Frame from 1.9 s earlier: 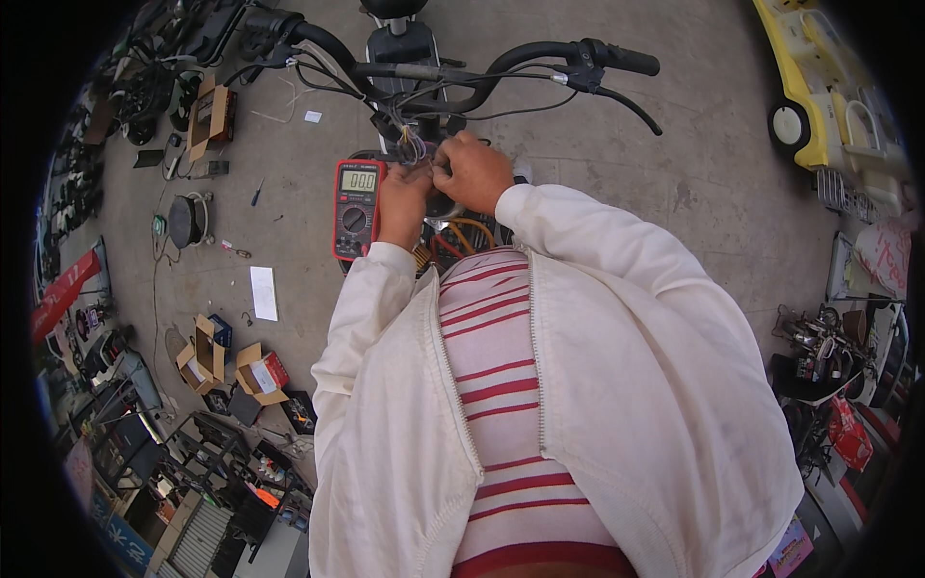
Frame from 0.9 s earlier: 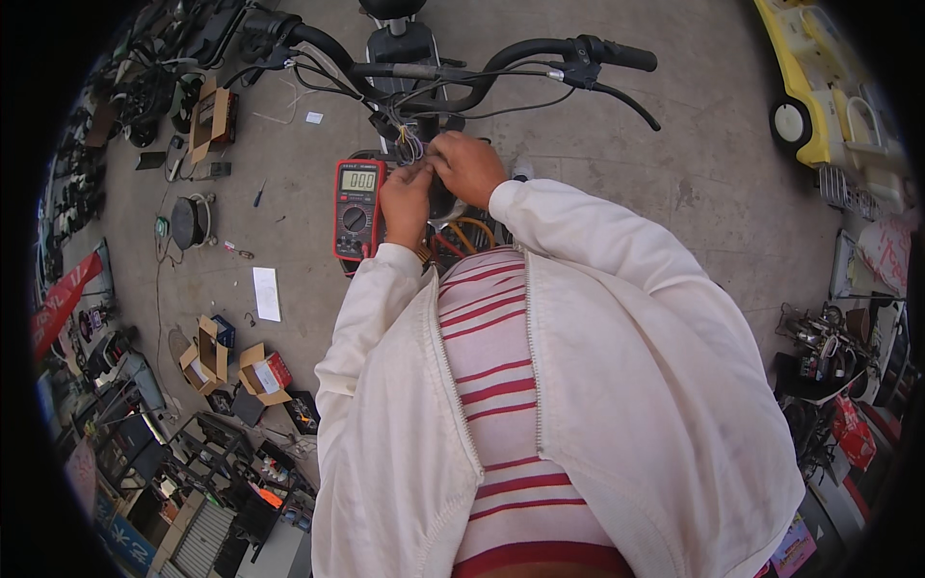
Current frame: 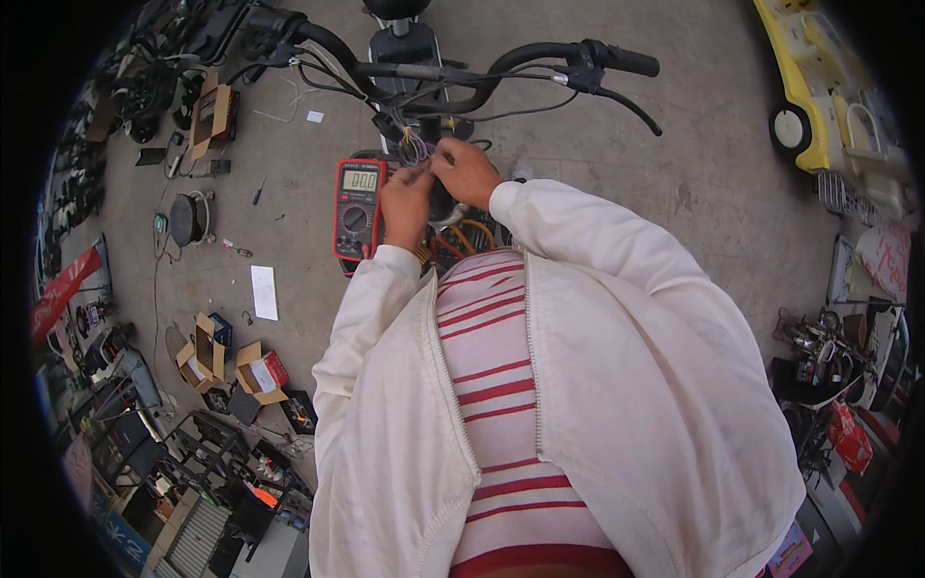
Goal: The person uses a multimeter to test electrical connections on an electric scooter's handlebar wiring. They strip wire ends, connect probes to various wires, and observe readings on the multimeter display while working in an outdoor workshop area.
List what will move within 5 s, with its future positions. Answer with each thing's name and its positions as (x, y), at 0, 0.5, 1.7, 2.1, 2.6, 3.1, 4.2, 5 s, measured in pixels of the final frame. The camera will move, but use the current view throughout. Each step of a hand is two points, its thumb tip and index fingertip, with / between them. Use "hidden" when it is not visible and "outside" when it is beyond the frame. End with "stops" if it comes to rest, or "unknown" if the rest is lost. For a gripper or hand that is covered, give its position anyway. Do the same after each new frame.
left hand: (431, 167)/(432, 162) (433, 168)/(433, 163) (441, 185)/(443, 181) (436, 182)/(442, 173) (432, 176)/(439, 170) (434, 170)/(438, 165) (432, 155)/(431, 155) (431, 157)/(426, 162)
right hand: (434, 157)/(439, 158) (435, 154)/(443, 157) (441, 132)/(443, 134) (443, 147)/(447, 146) (440, 155)/(443, 154) (442, 153)/(445, 149) (445, 152)/(447, 148) (436, 151)/(442, 143)

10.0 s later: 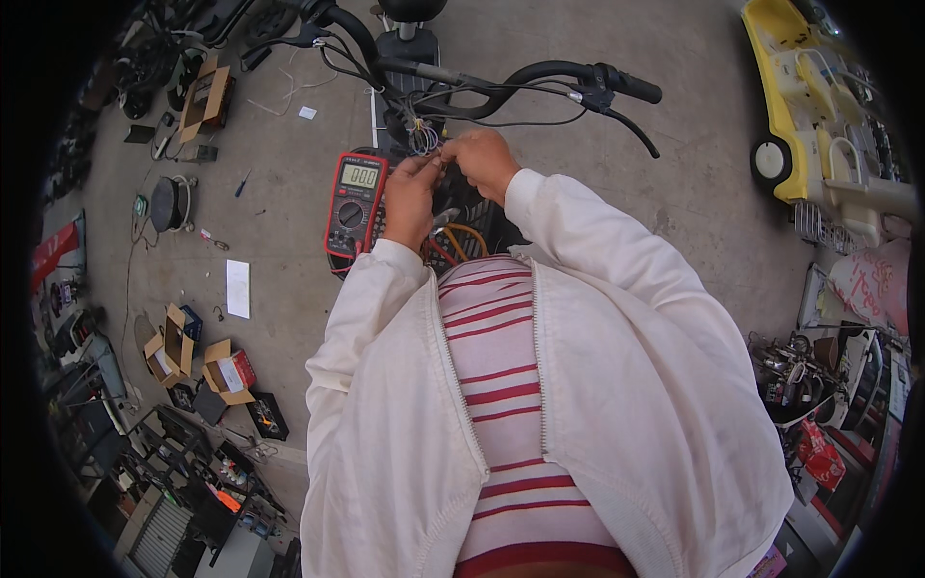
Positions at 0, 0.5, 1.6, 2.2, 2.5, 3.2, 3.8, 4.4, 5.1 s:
right hand: (446, 152)/(454, 155) (455, 157)/(456, 153) (455, 165)/(454, 154) (442, 147)/(443, 164) (467, 151)/(469, 150) (450, 147)/(450, 145) (449, 154)/(456, 141) (445, 147)/(452, 137) (447, 149)/(449, 149)

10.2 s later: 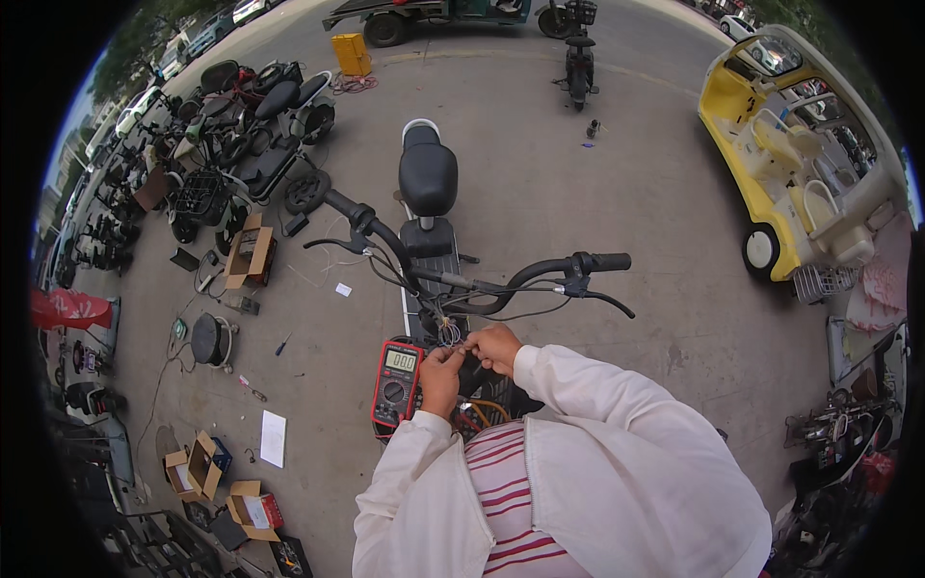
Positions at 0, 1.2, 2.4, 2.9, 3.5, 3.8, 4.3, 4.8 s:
left hand: (462, 348)/(463, 350) (456, 347)/(457, 346) (458, 344)/(459, 345) (461, 343)/(461, 344) (457, 344)/(460, 344) (453, 345)/(455, 348) (439, 345)/(454, 344) (447, 343)/(460, 342)
right hand: (467, 339)/(468, 345) (474, 352)/(467, 345) (469, 346)/(469, 340) (476, 339)/(476, 333) (469, 324)/(478, 325) (508, 321)/(489, 338) (492, 332)/(475, 355) (479, 328)/(478, 313)

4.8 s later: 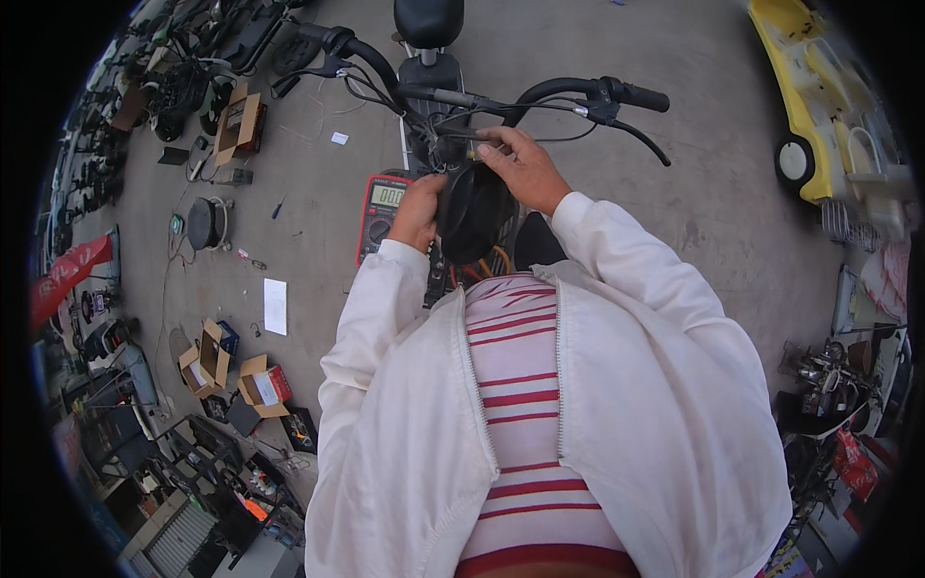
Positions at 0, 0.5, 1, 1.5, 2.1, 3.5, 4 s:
black plastic headlight housing: (473, 212) (469, 215) (455, 217) (449, 215) (449, 217) (451, 214) (461, 213)
right hand: (482, 151)/(483, 136) (457, 159)/(455, 146) (426, 150)/(448, 143) (412, 144)/(443, 140) (412, 149)/(435, 141) (412, 146)/(437, 153) (421, 151)/(458, 151)

